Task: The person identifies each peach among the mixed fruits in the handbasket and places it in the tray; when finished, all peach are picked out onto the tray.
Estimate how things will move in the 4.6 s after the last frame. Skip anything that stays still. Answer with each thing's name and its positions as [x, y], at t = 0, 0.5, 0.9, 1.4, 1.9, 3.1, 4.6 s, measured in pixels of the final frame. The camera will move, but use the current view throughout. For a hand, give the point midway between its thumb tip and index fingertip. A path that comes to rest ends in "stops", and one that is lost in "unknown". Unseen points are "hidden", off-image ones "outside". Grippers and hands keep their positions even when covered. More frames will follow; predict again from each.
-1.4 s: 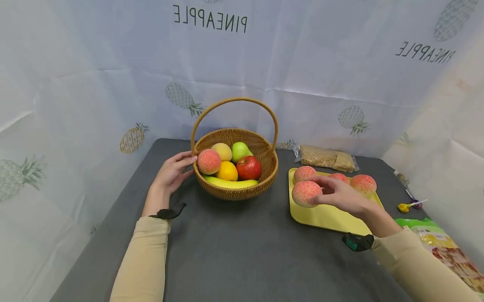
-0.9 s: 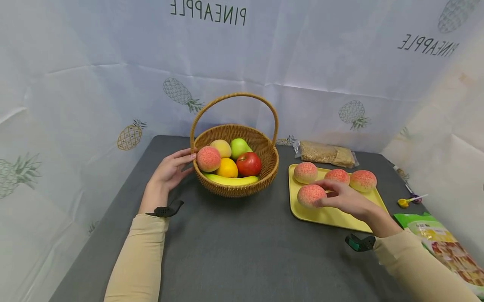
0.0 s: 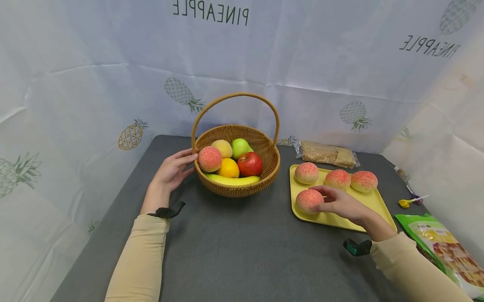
right hand: [314, 199] [316, 198] [318, 181] [293, 166] [277, 157] [233, 157] [209, 155]

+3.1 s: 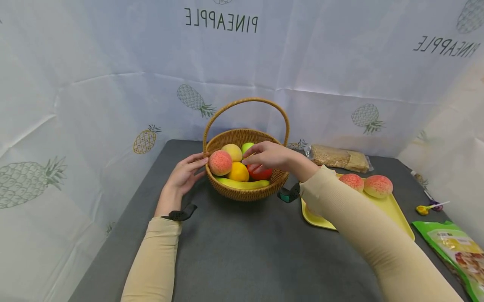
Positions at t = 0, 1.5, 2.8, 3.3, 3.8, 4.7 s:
pink speckled peach: [220, 163] [221, 164] [246, 151] [261, 155] [279, 156] [331, 177]
right hand: [243, 160] [219, 159] [239, 142] [255, 152] [276, 155] [331, 177]

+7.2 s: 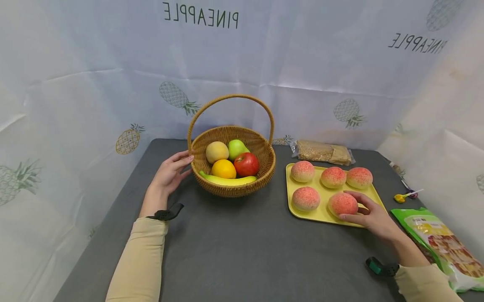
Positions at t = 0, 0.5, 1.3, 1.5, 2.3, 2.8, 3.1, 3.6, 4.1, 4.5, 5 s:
right hand: [347, 204] [347, 205] [344, 206] [345, 196] [290, 163] [250, 153] [233, 143] [222, 144] [222, 142] [219, 141] [214, 150]

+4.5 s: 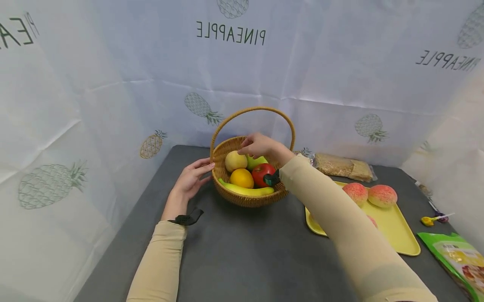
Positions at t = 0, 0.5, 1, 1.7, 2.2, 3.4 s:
pale yellow peach: [236, 161] [236, 161] [236, 160] [259, 156] [290, 166] [398, 210]
right hand: [239, 150] [233, 158] [232, 156] [258, 153] [292, 163] [406, 210]

